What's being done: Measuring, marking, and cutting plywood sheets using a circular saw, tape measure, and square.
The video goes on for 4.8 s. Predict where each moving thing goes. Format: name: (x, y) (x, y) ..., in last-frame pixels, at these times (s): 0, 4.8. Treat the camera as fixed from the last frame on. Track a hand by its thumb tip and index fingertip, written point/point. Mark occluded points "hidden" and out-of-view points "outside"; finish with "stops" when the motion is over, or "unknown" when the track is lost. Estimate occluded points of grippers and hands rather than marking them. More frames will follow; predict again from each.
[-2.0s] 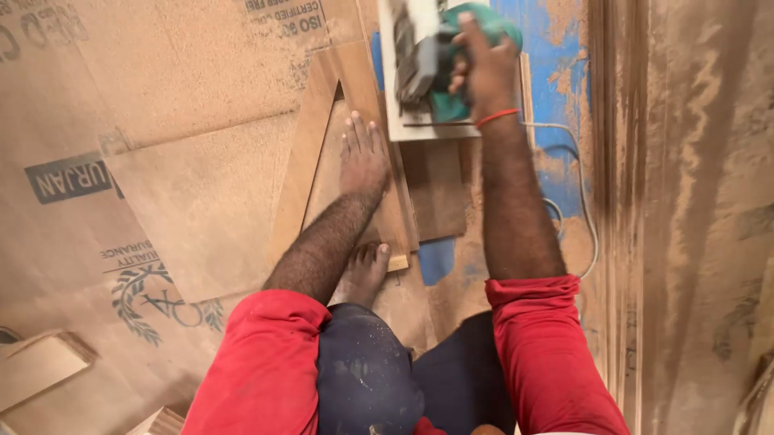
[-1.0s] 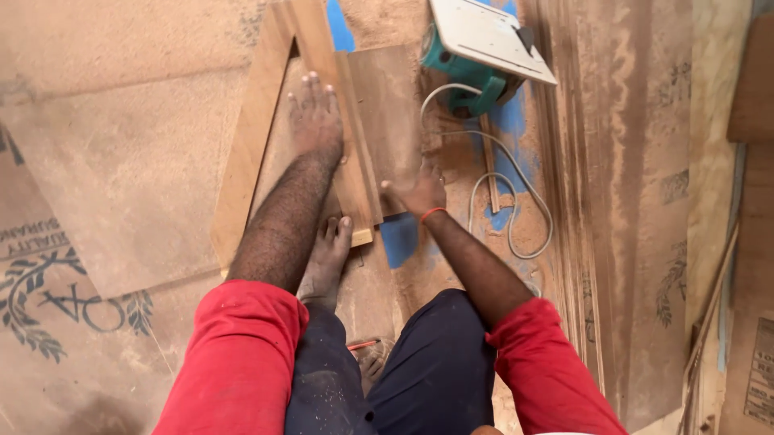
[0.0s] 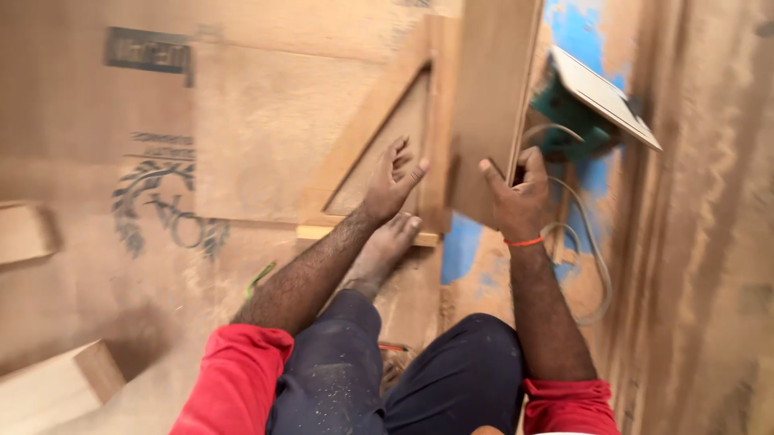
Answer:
narrow plywood strip: (492, 109) (17, 366)
left hand: (428, 169)/(408, 138) (68, 327)/(49, 394)
right hand: (488, 160)/(512, 169) (315, 140)/(304, 109)

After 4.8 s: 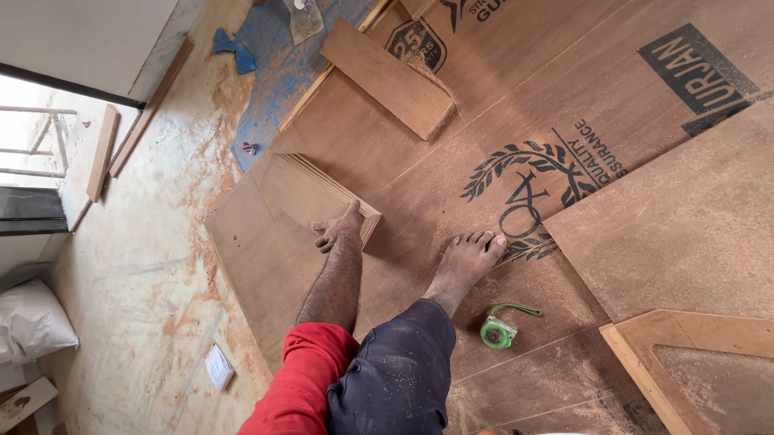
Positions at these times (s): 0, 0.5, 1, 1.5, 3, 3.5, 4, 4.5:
wooden triangular square: (689, 369) outside outside (768, 269) (685, 221) (508, 122) (476, 143) (490, 140)
narrow plywood strip: (317, 196) (328, 198) (370, 219) stops
wide rectangular plywood sheet: (683, 242) (683, 242) (683, 242) (747, 263) (720, 243) (711, 234) outside outside
left hand: (358, 201)/(311, 228) (485, 226)/(478, 214) (513, 243)/(522, 229) (576, 302)/(593, 283) (630, 319)/(672, 294) (526, 204)/(532, 168) (518, 231)/(521, 183) outside
right hand: (699, 275)/(734, 243) outside outside outside outside outside outside outside

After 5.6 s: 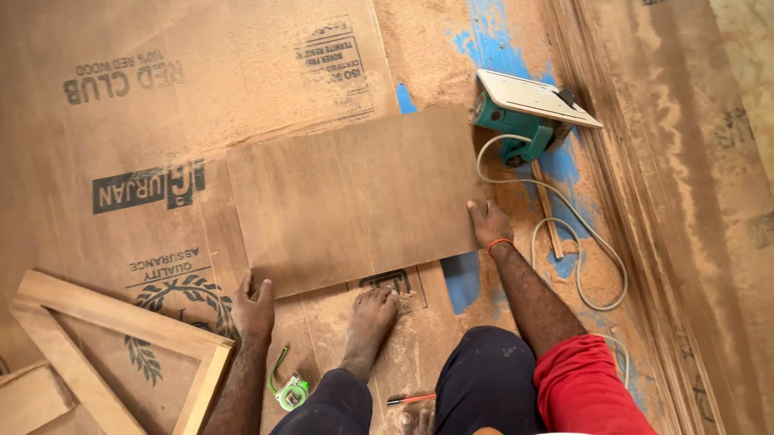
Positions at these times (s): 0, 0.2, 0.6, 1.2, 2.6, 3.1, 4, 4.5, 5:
wide rectangular plywood sheet: (357, 199) (361, 204) (357, 220) (362, 196) stops
green tape measure: (291, 393) (291, 393) (291, 393) (285, 347) (358, 275) (399, 288) (354, 276) stops
orange and black pencil: (411, 399) (411, 399) (411, 399) (411, 399) (521, 256) (422, 283) (523, 249) (473, 260) (471, 264)
left hand: (270, 283)/(248, 275) (303, 293)/(283, 277) (388, 309)/(389, 296) (389, 299)/(390, 287) (377, 264)/(373, 257) (417, 288)/(410, 238) (365, 265)/(358, 265) stops
right hand: (467, 205)/(483, 206) (474, 217)/(486, 210) (468, 243)/(494, 222) (464, 351)/(466, 346) (532, 243)/(518, 239) (414, 282)/(413, 284) (504, 241)/(508, 245) (455, 250)/(450, 247) (457, 253)/(447, 249)

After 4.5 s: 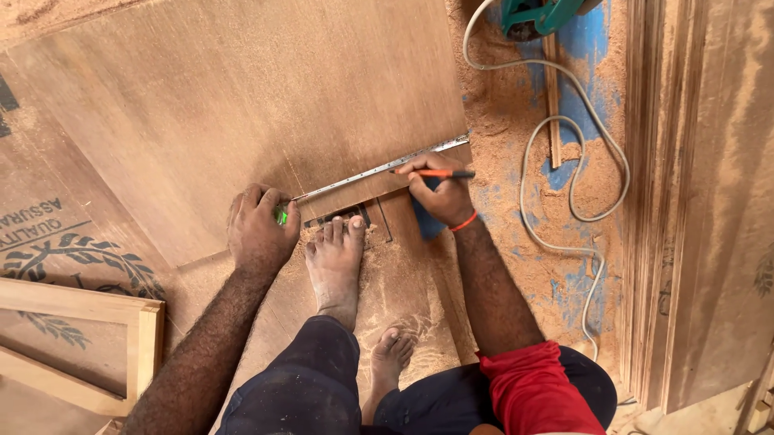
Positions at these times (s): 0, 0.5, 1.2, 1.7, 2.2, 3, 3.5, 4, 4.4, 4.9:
green tape measure: (282, 215) (280, 218) (279, 220) (279, 220) (278, 217) (257, 182) (182, 47) (171, 38) (192, 46) (200, 53)
orange and black pencil: (435, 173) (432, 175) (431, 177) (432, 177) (430, 175) (439, 171) (440, 164) (400, 30) (318, 153) (333, 159)
left hand: (292, 205)/(283, 204) (290, 207)/(282, 206) (291, 209)/(282, 208) (291, 208)/(282, 207) (291, 205)/(282, 205) (279, 170)/(270, 168) (202, 39)/(192, 39) (187, 23)/(175, 21) (208, 35)/(198, 36) (217, 41)/(207, 44)
right hand: (411, 174)/(404, 170) (415, 174)/(401, 170) (412, 175)/(400, 170) (415, 175)/(402, 172) (414, 174)/(404, 171) (421, 173)/(410, 173) (423, 169)/(410, 168) (367, 42)/outside (290, 166)/(291, 128) (315, 163)/(306, 148)

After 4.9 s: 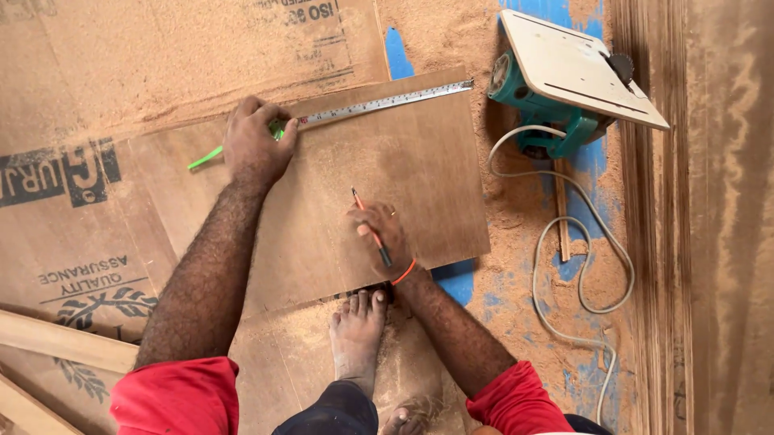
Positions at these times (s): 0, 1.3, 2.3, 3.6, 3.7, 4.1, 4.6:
wooden triangular square: (54, 369) (54, 369) (54, 369) (54, 369) (54, 369) (54, 369) (38, 385)
green tape measure: (278, 130) (277, 134) (274, 133) hidden hidden (261, 391) outside
orange and black pencil: (371, 227) (431, 107) (429, 107) hidden hidden (365, 316) (381, 416)
left hand: (296, 124)/(287, 125) (290, 127)/(283, 127) (287, 129)/(280, 128) (169, 227)/(165, 230) (166, 237)/(156, 238) (285, 359)/(281, 351) (354, 329)/(365, 302)
right hand: (359, 230)/(352, 216) (409, 107)/(404, 104) (407, 107)/(401, 108) (490, 242)/(507, 252) (485, 240)/(499, 248) (366, 328)/(367, 326) (383, 425)/outside

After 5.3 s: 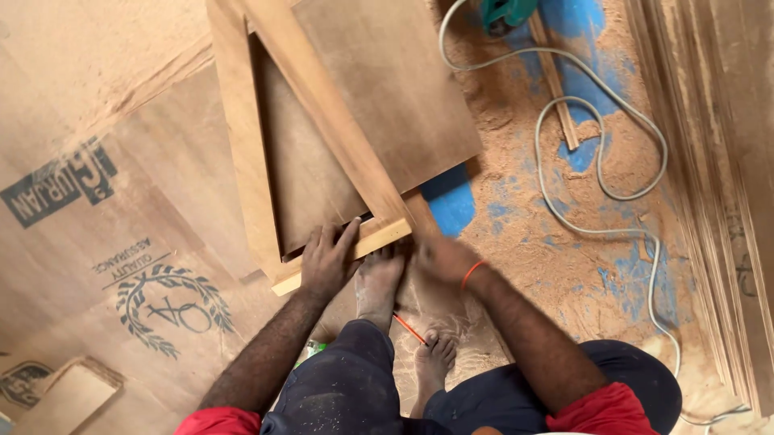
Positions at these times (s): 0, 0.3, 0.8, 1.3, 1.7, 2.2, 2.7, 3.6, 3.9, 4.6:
wooden triangular square: (308, 157) (307, 152) (310, 146) (307, 140) (306, 138) (308, 138) (310, 138) (312, 144) (311, 146) (306, 138)
left hand: (359, 258)/(355, 217) (360, 252)/(352, 208) (354, 96)/(287, 59) (352, 79)/(305, 42) (349, 78)/(308, 43) (351, 76)/(311, 39) (350, 77)/(310, 42) (348, 80)/(304, 40) stops
right hand: (415, 260)/(425, 259) (401, 210)/(412, 204) (412, 199)/(412, 199) stops

